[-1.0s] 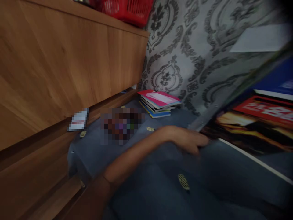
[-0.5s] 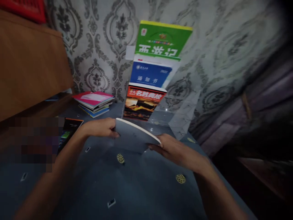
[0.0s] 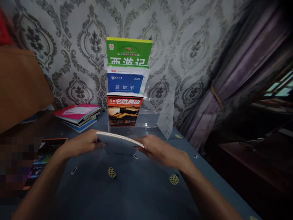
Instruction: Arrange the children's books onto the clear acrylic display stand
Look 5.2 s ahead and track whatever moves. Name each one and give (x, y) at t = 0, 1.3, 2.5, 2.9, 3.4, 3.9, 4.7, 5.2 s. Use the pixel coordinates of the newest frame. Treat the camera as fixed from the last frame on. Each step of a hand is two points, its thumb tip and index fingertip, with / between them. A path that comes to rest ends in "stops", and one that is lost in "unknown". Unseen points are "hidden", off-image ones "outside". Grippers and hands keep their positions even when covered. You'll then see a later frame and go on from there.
gray notebook: (119, 144) (126, 116) (124, 121) (124, 121) (124, 121) (124, 123) (125, 132) (125, 132)
left hand: (106, 145)/(107, 146) (113, 117)/(113, 116) (112, 123)/(111, 122) (113, 124)/(110, 122) (111, 124)/(109, 118) (114, 125)/(109, 118) (104, 136)/(103, 129) (48, 146)/(42, 145)

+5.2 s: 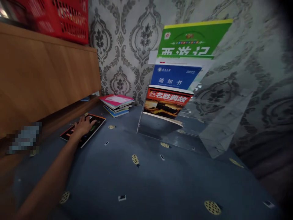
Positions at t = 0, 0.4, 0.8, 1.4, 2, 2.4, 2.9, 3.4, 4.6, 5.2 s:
lion cover animal book: (84, 130) (87, 137) (97, 146) (110, 159) (131, 179) (132, 177) (128, 177) (131, 192) (133, 212) (133, 213)
left hand: (94, 120)/(90, 118) (99, 126)/(94, 122) (106, 135)/(103, 127) unknown

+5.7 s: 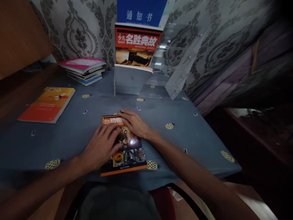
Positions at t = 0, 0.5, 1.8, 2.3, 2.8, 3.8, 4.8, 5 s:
lion cover animal book: (122, 144) (119, 137) (122, 127) (120, 128) (121, 127) (121, 126) (126, 122) (126, 123)
left hand: (121, 143)/(121, 132) (110, 124)/(109, 118) (122, 143)/(126, 126) (108, 111)/(114, 108) (108, 110)/(114, 108) (111, 107)/(111, 105) (113, 98)/(123, 101) (112, 99)/(124, 102)
right hand: (121, 119)/(116, 114) (123, 115)/(118, 111) (126, 113)/(123, 106) (103, 131)/(103, 121) (106, 149)/(103, 136) (127, 124)/(128, 108) (133, 101)/(127, 103) (133, 102)/(127, 103)

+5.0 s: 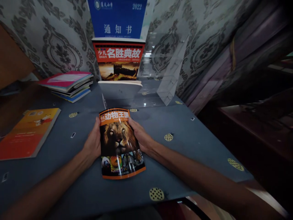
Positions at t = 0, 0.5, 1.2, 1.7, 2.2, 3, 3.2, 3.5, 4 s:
lion cover animal book: (120, 142) (119, 143) (115, 142) (115, 142) (116, 140) (115, 142) (114, 142) (98, 131) (110, 141)
left hand: (102, 117)/(115, 117) (101, 115)/(117, 118) (100, 118)/(98, 115) (101, 125)/(105, 121) (109, 134)/(113, 127) (107, 142)/(105, 130) (101, 134)/(98, 124) (94, 127)/(95, 117) (119, 164)/(127, 150)
right hand: (125, 117)/(119, 119) (123, 117)/(118, 119) (128, 116)/(125, 116) (105, 136)/(100, 127) (125, 127)/(122, 117) (128, 144)/(125, 132) (128, 146)/(123, 133) (128, 145)/(123, 131) (143, 124)/(130, 123)

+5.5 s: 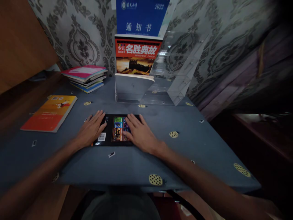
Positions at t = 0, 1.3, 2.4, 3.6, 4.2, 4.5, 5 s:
lion cover animal book: (117, 130) (118, 120) (116, 99) (124, 95) (133, 71) (135, 69) (134, 75)
left hand: (105, 124)/(106, 114) (110, 130)/(114, 131) unknown
right hand: (121, 133)/(122, 120) (141, 127)/(137, 118) (132, 109)/(128, 108) (137, 103)/(135, 105) (146, 80)/(143, 79) (147, 78)/(144, 76) (145, 85)/(145, 87)

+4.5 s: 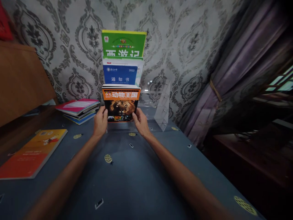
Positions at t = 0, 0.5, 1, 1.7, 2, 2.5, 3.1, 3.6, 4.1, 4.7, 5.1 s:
lion cover animal book: (121, 106) (121, 110) (120, 110) (121, 116) stops
left hand: (107, 110)/(110, 110) (107, 113)/(109, 114) (107, 114)/(107, 114) (107, 115)/(106, 112) (107, 115)/(107, 114) (107, 115)/(108, 116) (107, 115)/(108, 116) (107, 115)/(108, 116) (107, 116)/(107, 116) (107, 115)/(106, 113) (106, 115)/(106, 113)
right hand: (132, 112)/(130, 110) (132, 117)/(132, 119) (133, 117)/(132, 117) (131, 121)/(132, 118) (132, 121)/(132, 119) (132, 121)/(131, 120) (132, 121)/(131, 120) (130, 121)/(131, 124) (128, 121)/(130, 127) (129, 122)/(129, 125) (130, 121)/(130, 123)

